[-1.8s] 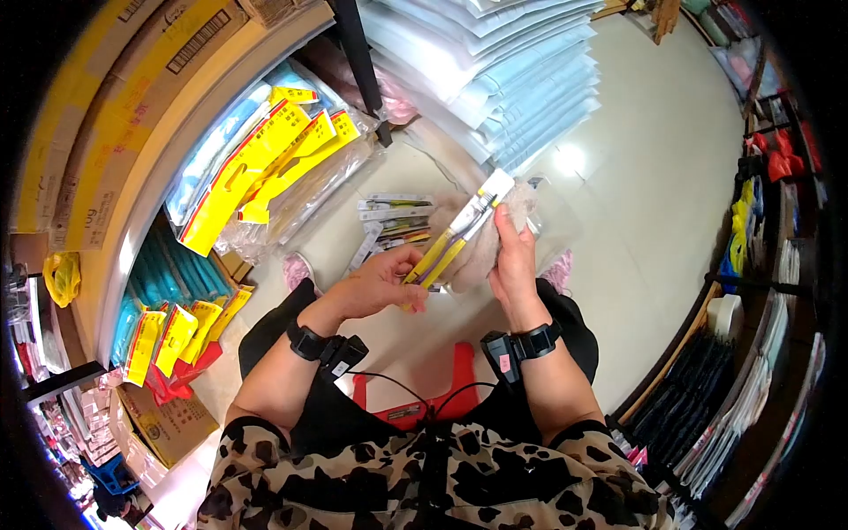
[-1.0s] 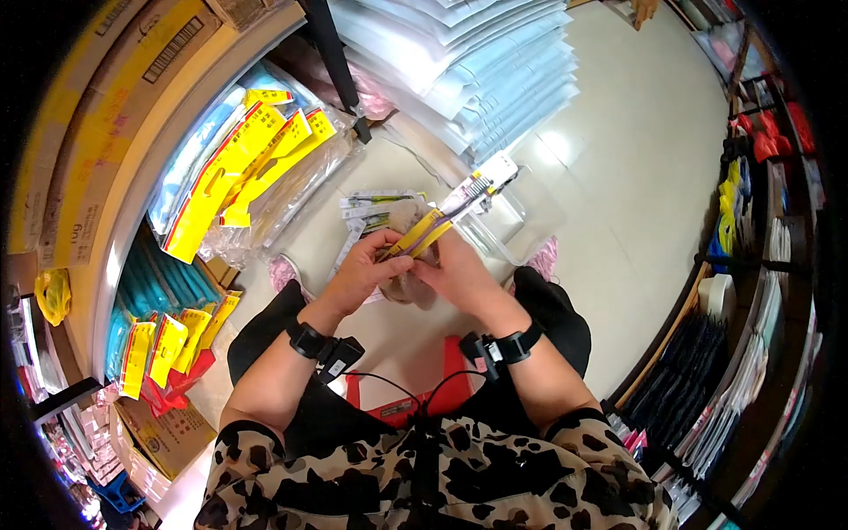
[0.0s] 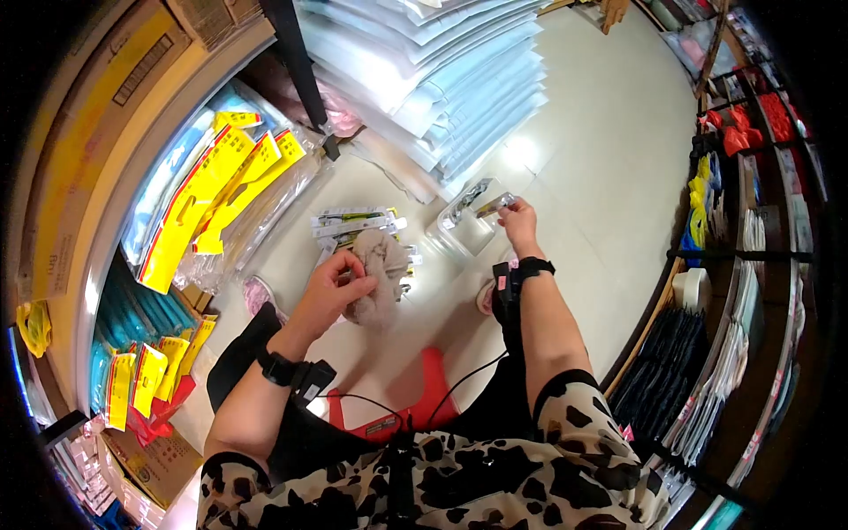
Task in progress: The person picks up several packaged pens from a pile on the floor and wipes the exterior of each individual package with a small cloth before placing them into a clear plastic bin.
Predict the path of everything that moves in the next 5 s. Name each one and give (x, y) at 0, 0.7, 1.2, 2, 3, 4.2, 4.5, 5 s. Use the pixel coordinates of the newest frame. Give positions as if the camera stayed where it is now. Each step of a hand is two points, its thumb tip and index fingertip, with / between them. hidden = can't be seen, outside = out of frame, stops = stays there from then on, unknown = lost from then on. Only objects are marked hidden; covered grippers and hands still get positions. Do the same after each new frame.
small beige cloth: (378, 276) (376, 267) (369, 279) (400, 290) (396, 240) (416, 242) (424, 241) (412, 243)
yellow toothbrush package: (494, 205) (468, 201) stops
red and green toothbrush package: hidden hidden hidden (325, 280) (364, 301) (394, 261) (395, 247) (403, 253)
left hand: (374, 282)/(360, 279) (371, 278)/(359, 274) (370, 287)/(358, 282) (317, 291)/(311, 282) (383, 273)/(386, 263) (387, 275)/(386, 272) (371, 258)/(379, 265) (386, 263)/(395, 271)
right hand: (498, 207)/(500, 204) (479, 204)/(485, 195) (486, 202)/(489, 207) (417, 265)/(408, 255) (399, 263)/(405, 235) (437, 222)/(409, 215) (462, 213)/(418, 205) (409, 239)/(403, 222)

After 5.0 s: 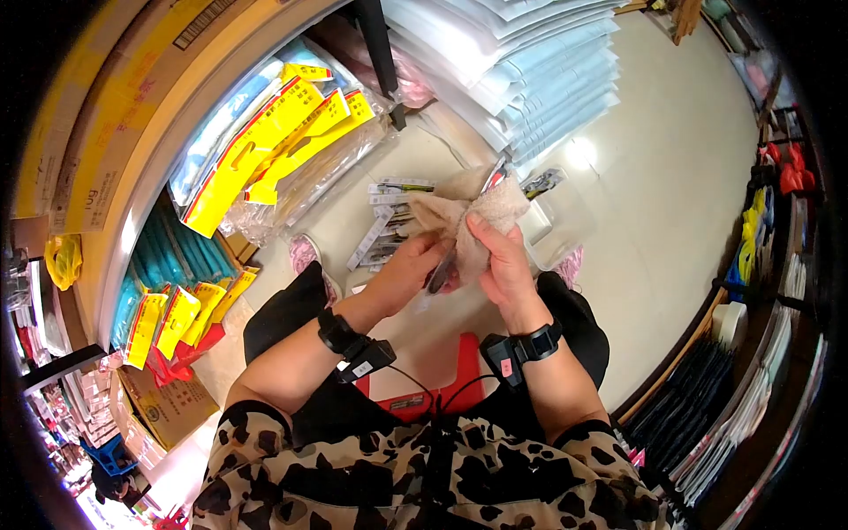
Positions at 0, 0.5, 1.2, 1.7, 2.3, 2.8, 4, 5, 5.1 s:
small beige cloth: (480, 219) (466, 232) (462, 232) (471, 218) (439, 247) (431, 265) (411, 241) stops
red and green toothbrush package: (466, 228) (451, 219) (395, 178) (399, 243) (439, 247) (425, 254) (553, 202) (534, 195) (535, 195)
left hand: (448, 235)/(456, 245) (435, 240)/(440, 236) (404, 204)/(409, 205) (429, 252)/(426, 232) (445, 242)/(449, 235) (435, 238)/(424, 226) (405, 221)/(390, 222) (413, 231)/(398, 229) (413, 231)/(398, 229)
right hand: (478, 213)/(472, 195) (454, 232)/(452, 216) (447, 242)/(452, 217) (464, 241)/(471, 211) (438, 263)/(442, 226) (436, 262)/(445, 236) (566, 200)/(566, 200) (544, 196)/(552, 187) (545, 198)/(552, 187)

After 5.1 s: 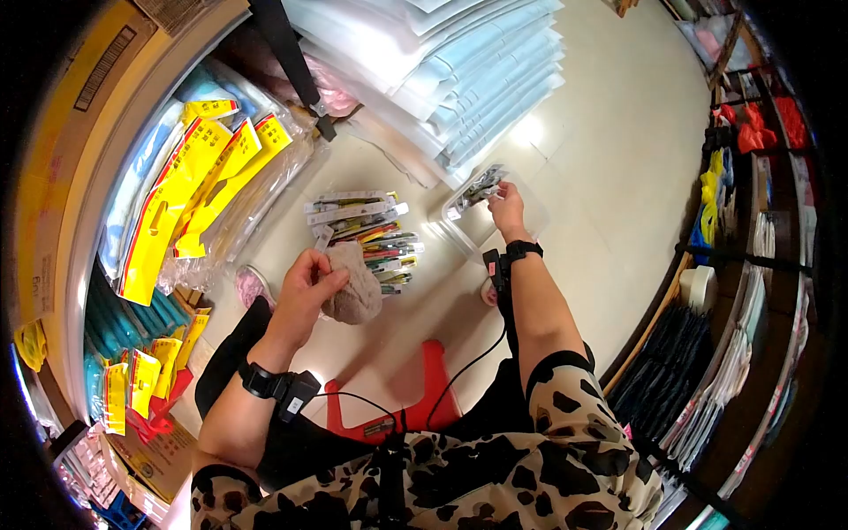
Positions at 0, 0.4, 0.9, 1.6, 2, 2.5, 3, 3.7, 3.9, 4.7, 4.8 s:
small beige cloth: (351, 284) (350, 285) (356, 287) (374, 309) (433, 289) (426, 273) (409, 274) (422, 270) (440, 244) (383, 306) (377, 299)
yellow toothbrush package: (321, 242) (321, 242) (321, 242) (321, 242) (321, 242) (325, 249) (315, 236) (384, 316) (393, 283) (329, 195) (333, 201)
left hand: (345, 274)/(328, 274) (348, 276)/(332, 276) (354, 280)/(336, 278) (361, 296)/(356, 289) (310, 293)/(303, 286) (318, 269)/(305, 251) (314, 250)/(318, 251) (389, 296)/(400, 309) (382, 287)/(394, 303) (312, 232)/(324, 227) (319, 239)/(328, 237)
right hand: (491, 195)/(498, 182) (503, 191)/(505, 187) (508, 193)/(515, 182) (377, 311)/(374, 273) (441, 277)/(426, 256) (430, 275)/(430, 242) (417, 272)/(411, 245) (423, 245)/(440, 199) (453, 215)/(442, 199) (370, 311)/(375, 255) (370, 304)/(373, 248)

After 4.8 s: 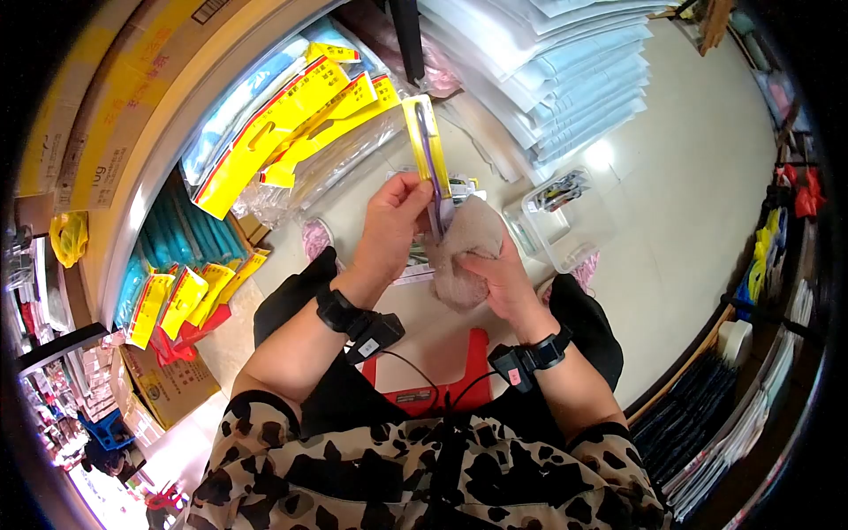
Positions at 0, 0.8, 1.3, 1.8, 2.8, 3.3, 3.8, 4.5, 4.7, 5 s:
small beige cloth: (465, 252) (544, 218) (475, 244) (474, 246) (476, 255) (467, 264) (434, 235) (440, 232) (443, 233) (446, 238)
yellow toothbrush package: (428, 166) (477, 227) (459, 226) (444, 198) (472, 254) (465, 268) (608, 217) (571, 211) stops
left hand: (426, 184)/(433, 185) (468, 241)/(459, 245) (457, 215)/(462, 222) (431, 187)/(454, 183) (471, 236)/(471, 241) (461, 229)/(464, 226) (423, 199)/(434, 200) (434, 208)/(440, 201) (438, 213)/(444, 206) (442, 216)/(446, 212)
right hand: (460, 253)/(470, 207) (551, 197)/(553, 176) (467, 252)/(478, 215) (467, 257)/(481, 209) (479, 266)/(484, 211) (498, 254)/(495, 233) (669, 218)/(661, 213) (585, 211)/(586, 207) (581, 210)/(583, 205) (585, 208)/(592, 202)

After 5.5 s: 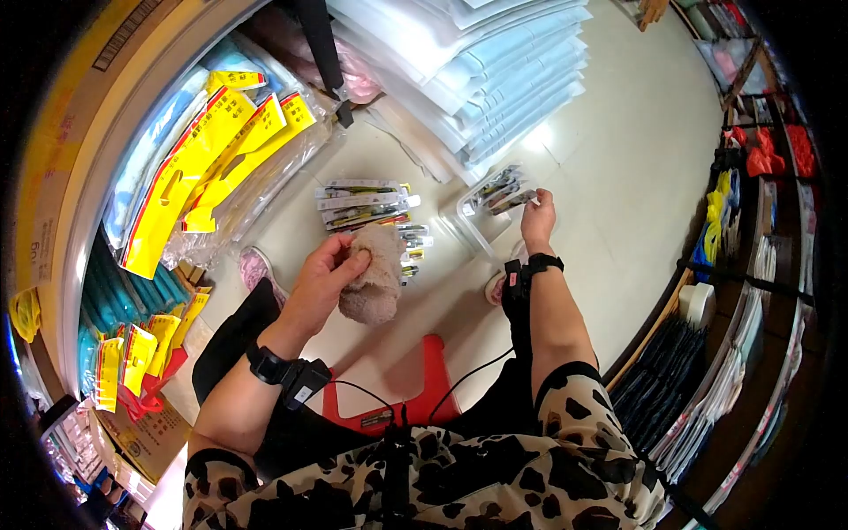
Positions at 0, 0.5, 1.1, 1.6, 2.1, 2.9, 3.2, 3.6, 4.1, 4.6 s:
small beige cloth: (372, 274) (401, 288) (466, 256) (448, 242) (440, 240) (454, 239) (461, 230) (440, 245) (418, 254) (380, 301)
yellow toothbrush package: (514, 201) (491, 228) hidden hidden hidden hidden hidden hidden hidden hidden
yellow toothbrush package: hidden hidden (347, 289) (347, 289) (343, 276) (411, 321) (422, 295) (420, 261) (401, 257) (289, 334)
left hand: (365, 254)/(370, 246) (378, 265)/(390, 254) (345, 289)/(339, 279) (347, 288)/(348, 280) (348, 285)/(349, 282) (416, 297)/(418, 301) (416, 289)/(419, 298) (401, 281)/(400, 292) (395, 281)/(398, 282) (338, 284)/(347, 272)
right hand: (532, 199)/(541, 190) (416, 293)/(411, 267) (481, 252)/(472, 224) (455, 248)/(452, 225) (447, 243)/(444, 224) (446, 228)/(459, 196) (480, 208)/(454, 196) (447, 226)/(434, 212) (411, 254)/(406, 228) (353, 316)/(355, 286)

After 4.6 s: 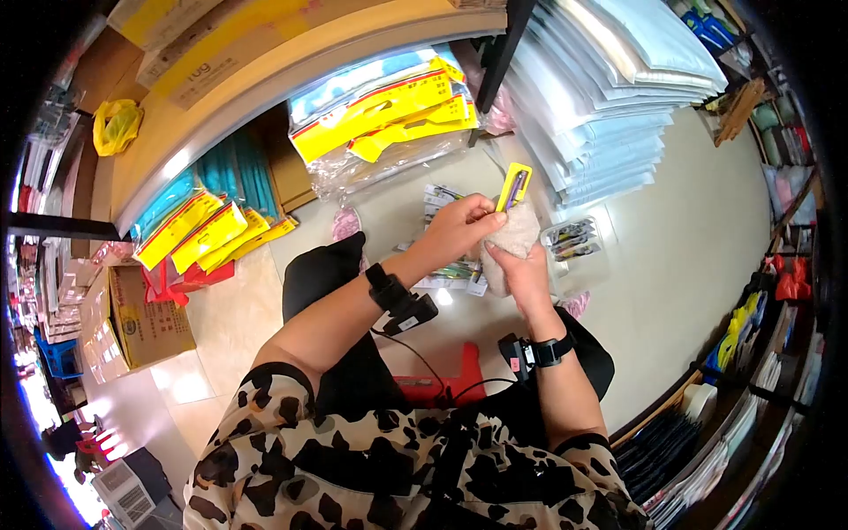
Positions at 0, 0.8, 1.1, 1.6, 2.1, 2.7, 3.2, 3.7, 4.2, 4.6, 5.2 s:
small beige cloth: (511, 242) (511, 297) (555, 294) (564, 305) (504, 349) (501, 298) (463, 224) (472, 217) (468, 219) (462, 227) (552, 270)
yellow toothbrush package: (510, 199) (440, 246) (485, 270) (515, 307) (506, 314) (617, 295) (586, 243) (572, 240) (575, 244) (572, 239) hidden
left hand: (498, 215)/(497, 216) (415, 215)/(430, 219) (440, 248)/(431, 225) (506, 300)/(501, 290) (505, 305)/(504, 303) (494, 265)/(486, 266) (461, 208)/(449, 211) (465, 215)/(455, 213) (464, 213)/(454, 215) (460, 212)/(452, 215) (465, 243)/(464, 231)
right hand: (492, 244)/(495, 230) (501, 304)/(511, 278) (544, 306)/(554, 277) (581, 295)/(592, 270) (493, 321)/(518, 274) (675, 272)/(665, 265) (602, 240)/(602, 239) (578, 240)/(582, 238) (588, 239)/(593, 237) (591, 228)/(590, 226) (578, 253)/(562, 243)

